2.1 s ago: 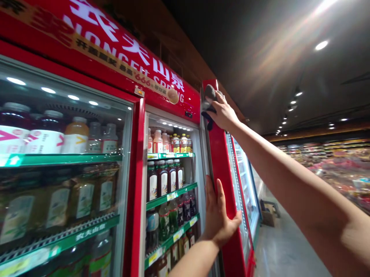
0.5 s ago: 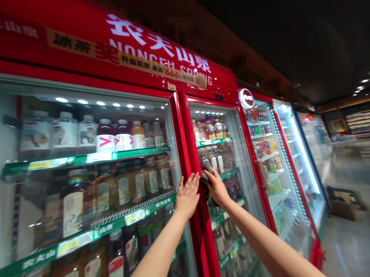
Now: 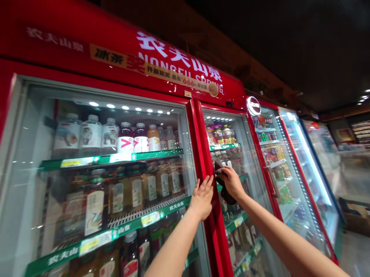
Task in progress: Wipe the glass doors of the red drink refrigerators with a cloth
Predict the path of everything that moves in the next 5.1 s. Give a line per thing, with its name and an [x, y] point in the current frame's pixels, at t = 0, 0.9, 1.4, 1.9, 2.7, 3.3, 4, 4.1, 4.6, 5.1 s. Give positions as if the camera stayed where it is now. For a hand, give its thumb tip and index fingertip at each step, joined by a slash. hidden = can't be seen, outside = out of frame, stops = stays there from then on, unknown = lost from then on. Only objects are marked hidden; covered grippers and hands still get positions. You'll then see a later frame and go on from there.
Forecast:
dark gray cleaning cloth: [223, 181] [190, 120] [193, 120] [185, 121] [186, 122] [168, 132] [164, 138] [164, 134] [159, 132] [150, 132]
left hand: [212, 198]/[215, 183] [179, 171]/[181, 155] [179, 171]/[180, 156] [179, 173]/[180, 157] [130, 174]/[130, 155] [130, 177]/[129, 157] [130, 178]/[129, 158] [130, 178]/[129, 158] [129, 179]/[128, 159] [78, 198]/[83, 174]
right hand: [222, 174]/[217, 171] [186, 129]/[189, 114] [183, 123]/[182, 111] [169, 123]/[177, 108] [171, 124]/[172, 113] [147, 133]/[150, 120] [145, 139]/[145, 127] [143, 129]/[147, 118] [137, 127]/[141, 116] [125, 127]/[131, 116]

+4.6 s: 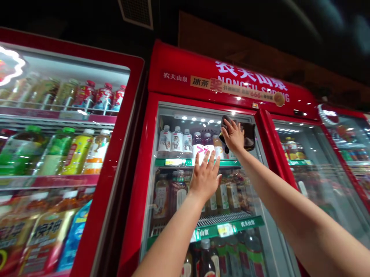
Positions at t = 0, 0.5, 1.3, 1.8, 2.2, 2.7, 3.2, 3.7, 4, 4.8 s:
dark gray cleaning cloth: [240, 135] [234, 135] [205, 137] [208, 136] [190, 137] [182, 136] [164, 130] [185, 132] [179, 140] [211, 151]
left hand: [222, 174]/[220, 157] [193, 183]/[197, 164] [188, 184]/[190, 165] [184, 187]/[187, 167] [176, 189]/[179, 170] [175, 190]/[178, 170] [174, 193]/[178, 172] [174, 192]/[176, 169] [175, 192]/[175, 167] [174, 187]/[180, 166]
right hand: [221, 130]/[222, 121] [214, 130]/[215, 121] [186, 142]/[180, 134] [187, 141]/[181, 132] [169, 143]/[163, 134] [161, 142]/[154, 134] [144, 142]/[135, 137] [160, 140]/[157, 129] [162, 149]/[154, 141] [192, 153]/[187, 142]

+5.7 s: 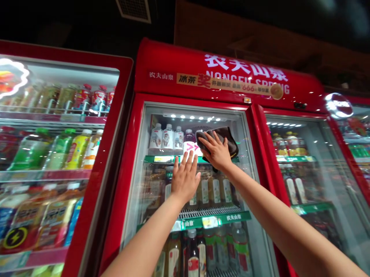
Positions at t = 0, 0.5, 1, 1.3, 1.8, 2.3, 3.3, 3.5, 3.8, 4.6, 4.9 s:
dark gray cleaning cloth: [220, 143] [227, 141] [246, 142] [249, 155] [249, 149] [246, 157] [229, 158] [231, 162] [217, 157] [206, 152] [193, 162]
left hand: [200, 172]/[198, 154] [201, 172]/[201, 154] [203, 172]/[203, 153] [202, 171]/[203, 153] [203, 172]/[203, 152] [202, 172]/[202, 153] [201, 174]/[198, 155] [197, 185]/[197, 165] [178, 207]/[182, 188] [174, 206]/[176, 186] [173, 209]/[175, 189]
right hand: [202, 150]/[200, 138] [215, 146]/[211, 138] [233, 143]/[232, 134] [239, 152]/[239, 140] [241, 147]/[243, 137] [231, 155]/[233, 144] [214, 159]/[213, 147] [215, 170]/[210, 158] [203, 163]/[199, 152] [189, 156]/[187, 147] [178, 173]/[171, 165]

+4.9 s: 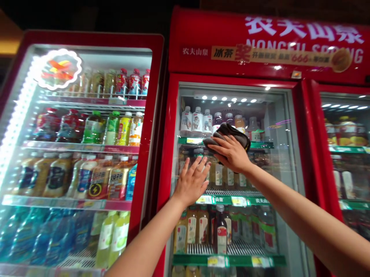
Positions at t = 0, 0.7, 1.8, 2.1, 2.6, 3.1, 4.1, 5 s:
dark gray cleaning cloth: [230, 141] [216, 136] [180, 153] [176, 155] [196, 155] [213, 150] [266, 153] [295, 156]
left hand: [209, 181]/[211, 164] [194, 207]/[202, 190] unknown
right hand: [214, 151]/[207, 143] [198, 143]/[195, 133] [168, 172]/[158, 167] [165, 176]/[157, 170] [180, 169]/[175, 161] [200, 165]/[194, 155] [246, 157]/[244, 143] [275, 158]/[276, 143]

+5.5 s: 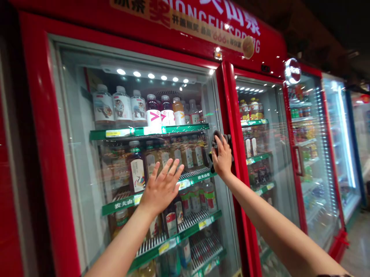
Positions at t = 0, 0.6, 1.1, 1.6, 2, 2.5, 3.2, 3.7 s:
dark gray cleaning cloth: [221, 148] [223, 170] [223, 164] [219, 161] [214, 168] [202, 164] [177, 171] [170, 178]
left hand: [179, 184]/[185, 167] [180, 184]/[186, 168] [179, 185]/[185, 168] [179, 186]/[184, 169] [175, 192]/[181, 173] [142, 223]/[149, 202] [141, 224]/[148, 205] [140, 229]/[147, 207]
right hand: [213, 148]/[215, 134] [216, 169]/[219, 155] [210, 172]/[207, 159] [205, 170]/[203, 157] [202, 179]/[195, 167] [187, 179]/[179, 168] [163, 187]/[155, 177] [156, 197]/[145, 186]

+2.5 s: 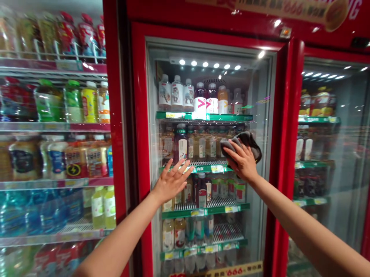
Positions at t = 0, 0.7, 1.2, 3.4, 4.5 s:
dark gray cleaning cloth: [243, 148] [219, 150] [212, 154] [152, 159] [204, 164]
left hand: [187, 182]/[195, 169] [186, 183]/[194, 170] [185, 185]/[193, 172] [168, 203]/[177, 193] [167, 200]/[177, 189]
right hand: [225, 159]/[220, 149] [205, 161]/[200, 151] [200, 166]/[193, 156] [145, 184]/[132, 181] [192, 179]/[182, 171]

